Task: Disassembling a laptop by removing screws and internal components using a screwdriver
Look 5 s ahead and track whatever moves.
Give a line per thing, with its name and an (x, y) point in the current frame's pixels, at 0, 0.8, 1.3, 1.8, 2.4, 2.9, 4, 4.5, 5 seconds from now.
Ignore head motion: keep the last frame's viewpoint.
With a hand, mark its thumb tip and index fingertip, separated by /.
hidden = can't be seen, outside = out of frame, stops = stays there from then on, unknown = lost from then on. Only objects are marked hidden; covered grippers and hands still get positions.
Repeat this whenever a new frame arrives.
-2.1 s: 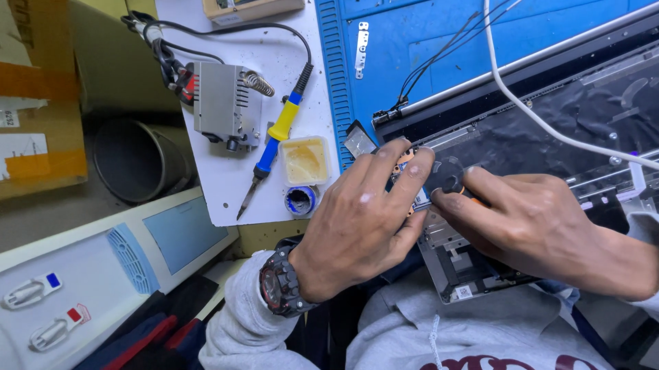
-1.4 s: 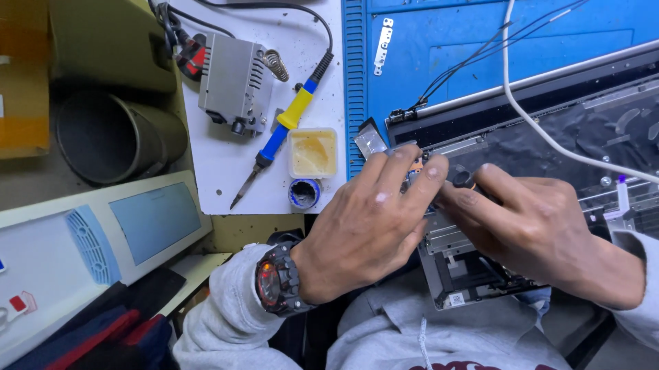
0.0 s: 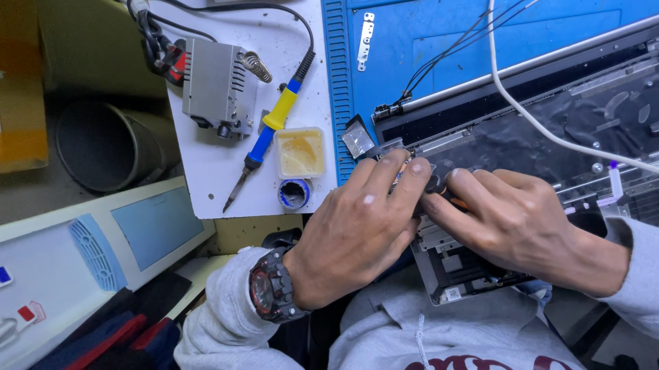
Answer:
black and orange screwdriver: (453, 198) (455, 196) (455, 194) (463, 195) (470, 186) (467, 191) (497, 190) (511, 324) (528, 276)
small blue and orange USB circuit board: (404, 175) (410, 177) (400, 178) (404, 183) (406, 185) (410, 186) (406, 196) (483, 292) (500, 246)
left hand: (407, 218)/(425, 162) (407, 211)/(430, 172) (411, 222)/(423, 165) (414, 218)/(423, 184) (427, 207)/(421, 181) (428, 190)/(424, 164) (431, 201)/(410, 168) (516, 333)/(500, 265) (451, 210)/(442, 201)
right hand: (449, 182)/(435, 193) (438, 185)/(444, 200) (440, 185)/(432, 190) (444, 181)/(446, 199) (454, 187)/(440, 180) (460, 194)/(429, 186) (471, 208)/(452, 183) (504, 323)/(497, 304) unknown

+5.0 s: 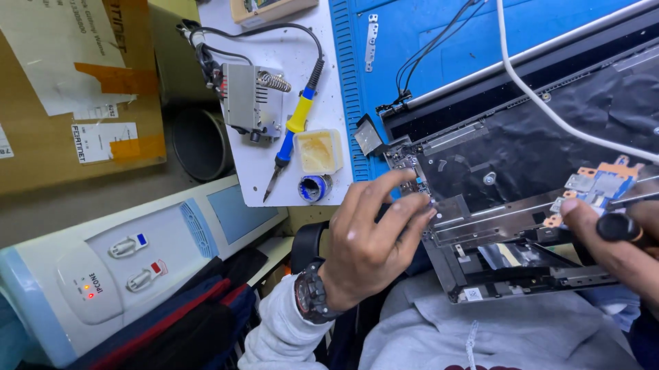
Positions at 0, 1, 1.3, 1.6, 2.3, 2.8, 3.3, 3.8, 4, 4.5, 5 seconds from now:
black and orange screwdriver: (533, 282) (601, 216) (603, 212) (620, 203) (574, 218) outside (625, 327) (639, 297) (641, 294) (648, 296) outside
small blue and orange USB circuit board: (516, 246) (577, 182) (578, 177) (593, 173) (549, 177) (549, 165) stops
black and silver foil flap with orange tape: (515, 254) (515, 254) (515, 254) (515, 254) (515, 254) (595, 244) (619, 250) (635, 195) (625, 184) (615, 179) (619, 181)
left hand: (435, 207)/(423, 197) (431, 212)/(429, 218) (424, 201)/(419, 198) (416, 196)/(406, 201) (478, 272)/(463, 273) (476, 280)/(506, 265) (591, 311)/(579, 298) (606, 243)/(615, 223) (590, 222)/(608, 204) (585, 223)/(603, 201) (595, 242)/(594, 232)

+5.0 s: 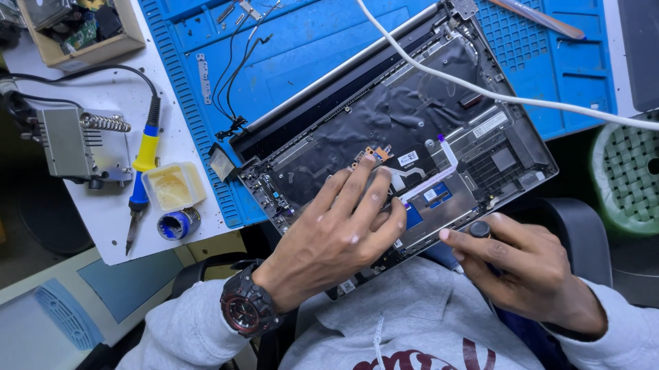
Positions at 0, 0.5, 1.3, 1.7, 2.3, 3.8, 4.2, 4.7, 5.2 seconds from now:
black and orange screwdriver: (480, 231) (484, 230) (579, 210) (536, 211) (521, 214) (554, 238) (560, 233) (559, 232) (554, 234)
black and silver foil flap with orange tape: (406, 162) (406, 162) (408, 160) (407, 160) (408, 160) (409, 160) (412, 165) (413, 202) (407, 208)
white ribbon cable with purple tip: (451, 166) (451, 166) (451, 166) (451, 166) (451, 166) (464, 209) (453, 164) stops
left hand: (392, 211)/(394, 204) (389, 218)/(402, 198) (373, 210)/(391, 194) (373, 208)/(388, 195) (371, 208)/(386, 193) (374, 218)/(396, 205) (368, 210)/(393, 187) (393, 258)/(413, 240) (327, 239)/(334, 221)
right hand: (460, 248)/(445, 233) (464, 247)/(448, 230) (571, 226)/(594, 176) (527, 215)/(553, 213) (509, 224)/(516, 220) (565, 210)/(517, 229) (564, 200)/(519, 216) (569, 195)/(521, 213) (597, 188)/(524, 209)

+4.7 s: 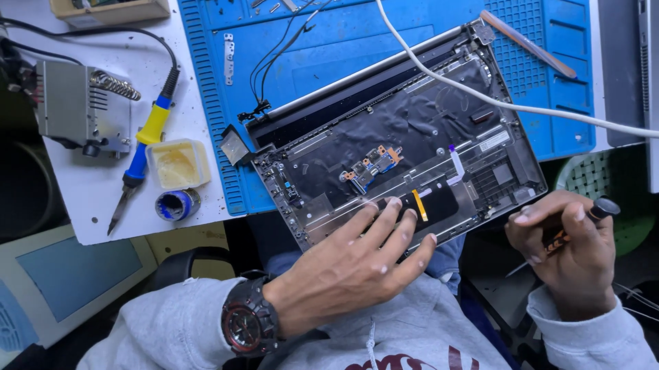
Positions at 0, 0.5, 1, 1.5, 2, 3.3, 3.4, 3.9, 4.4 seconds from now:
black and orange screwdriver: (559, 241) (556, 242) (525, 307) (419, 205) (423, 202) (461, 203) (465, 203) (462, 260) (450, 251)
black and silver foil flap with orange tape: (420, 208) (413, 212) (409, 215) (390, 211) (388, 219) (396, 220) (403, 215) (433, 210) (453, 211)
left hand: (410, 255)/(429, 240) (351, 230)/(359, 214) (365, 256)/(371, 233) (351, 246)/(362, 230) (348, 248)/(362, 232) (343, 246)/(358, 231) (352, 254)/(360, 231) (403, 267)/(385, 230) (433, 197)/(438, 182)
right hand: (572, 207)/(523, 223) (597, 203)/(528, 219) (489, 251)/(475, 234) (447, 194)/(402, 184) (456, 197)/(405, 185) (465, 191)/(419, 187) (486, 197)/(442, 189) (474, 250)/(452, 229) (462, 249)/(446, 225)

